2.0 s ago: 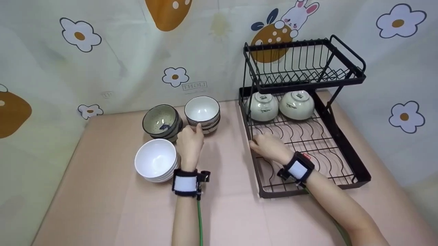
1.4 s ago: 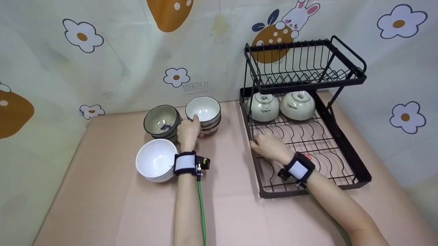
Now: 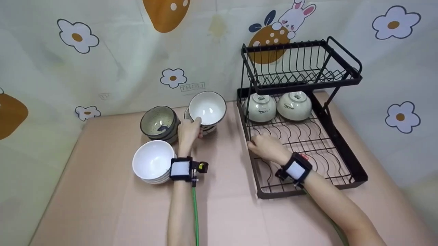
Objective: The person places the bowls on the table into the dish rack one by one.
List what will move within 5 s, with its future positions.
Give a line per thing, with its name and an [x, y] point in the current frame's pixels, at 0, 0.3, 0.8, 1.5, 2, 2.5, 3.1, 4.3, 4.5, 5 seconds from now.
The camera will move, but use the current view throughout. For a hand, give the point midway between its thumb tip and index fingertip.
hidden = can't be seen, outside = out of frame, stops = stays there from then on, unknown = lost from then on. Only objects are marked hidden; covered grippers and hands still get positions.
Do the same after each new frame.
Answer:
white dark-rimmed bowl with leaf pattern: [207, 109] [218, 118] [232, 128] [239, 128] [252, 131] [266, 126] [275, 125] [260, 128] [259, 128] [264, 127]
left hand: [197, 126] [204, 133] [216, 141] [223, 143] [235, 146] [250, 150] stops
right hand: [248, 148] [248, 148] [247, 147] [255, 124] [262, 126] [279, 119] [283, 117] [262, 120] [260, 121] [261, 132]

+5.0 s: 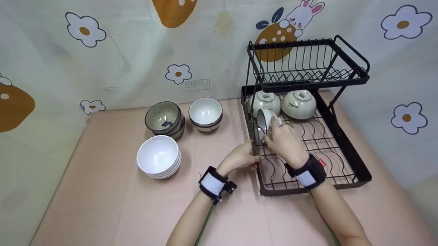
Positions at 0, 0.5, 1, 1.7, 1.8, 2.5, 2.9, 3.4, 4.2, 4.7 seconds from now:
white dark-rimmed bowl with orange flowers: [205, 112] [205, 112] [206, 112] [205, 111] [205, 112] [204, 112] [204, 112] [206, 111] [236, 119] [262, 126]
left hand: [255, 151] [218, 135] [200, 127] [202, 128] [202, 127] [201, 129] [201, 128] [201, 126] [220, 134] [242, 141]
right hand: [266, 130] [254, 156] [253, 159] [253, 158] [254, 158] [253, 158] [253, 158] [253, 158] [256, 127] [275, 122]

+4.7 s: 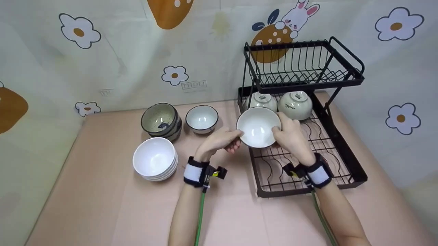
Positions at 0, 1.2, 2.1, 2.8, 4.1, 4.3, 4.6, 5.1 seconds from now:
white dark-rimmed bowl with orange flowers: [259, 127] [297, 115] [293, 118] [278, 121] [273, 121] [274, 120] [276, 118] [282, 123]
left hand: [239, 142] [253, 156] stops
right hand: [272, 123] [314, 108] [310, 111] [285, 108] [271, 114] [272, 115] [273, 123] [259, 139]

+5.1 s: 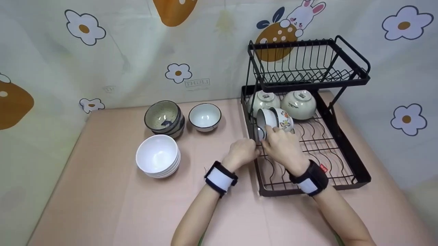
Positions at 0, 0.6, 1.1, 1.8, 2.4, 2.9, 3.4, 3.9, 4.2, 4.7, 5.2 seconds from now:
pale blue dark-rimmed bowl: [205, 117] [205, 117] [205, 116] [206, 117] [212, 115] [221, 117] [236, 119] [256, 128] [263, 131] [284, 121] [314, 111]
left hand: [252, 154] [222, 130] [195, 128] [194, 126] [198, 123] [206, 123] [221, 125] [238, 131] [245, 134] [251, 133] [254, 151]
right hand: [262, 138] [253, 159] [253, 160] [253, 160] [253, 151] [254, 149] [258, 128] [267, 127] [274, 125] [298, 114] [331, 106]

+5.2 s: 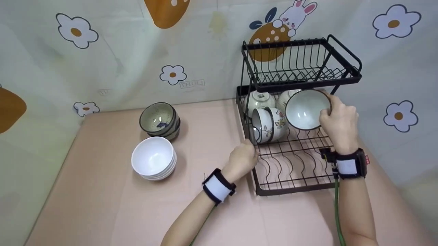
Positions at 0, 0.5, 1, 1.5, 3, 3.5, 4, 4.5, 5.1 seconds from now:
pale blue dark-rimmed bowl: [307, 110] [310, 112] [298, 115] [287, 119] [283, 117] [288, 122] stops
left hand: [250, 151] [249, 152] [250, 151] [250, 151] [250, 152] [250, 151] [249, 153] [223, 143] [138, 153]
right hand: [325, 105] [329, 106] [313, 109] [297, 107] [283, 116] [276, 123] [257, 137] [249, 161] [251, 163]

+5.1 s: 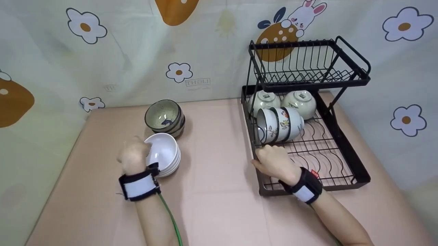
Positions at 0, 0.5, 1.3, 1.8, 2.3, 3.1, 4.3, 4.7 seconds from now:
plain white bowl: [160, 152] [158, 153] [158, 153] [157, 153] [157, 150] [169, 144] [209, 142] [228, 145]
left hand: [143, 149] [139, 163] [134, 165] [135, 163] [134, 155] [147, 148] [187, 143] [208, 144]
right hand: [255, 163] [255, 162] [254, 163] [254, 163] [254, 163] [254, 163] [249, 154] [248, 146]

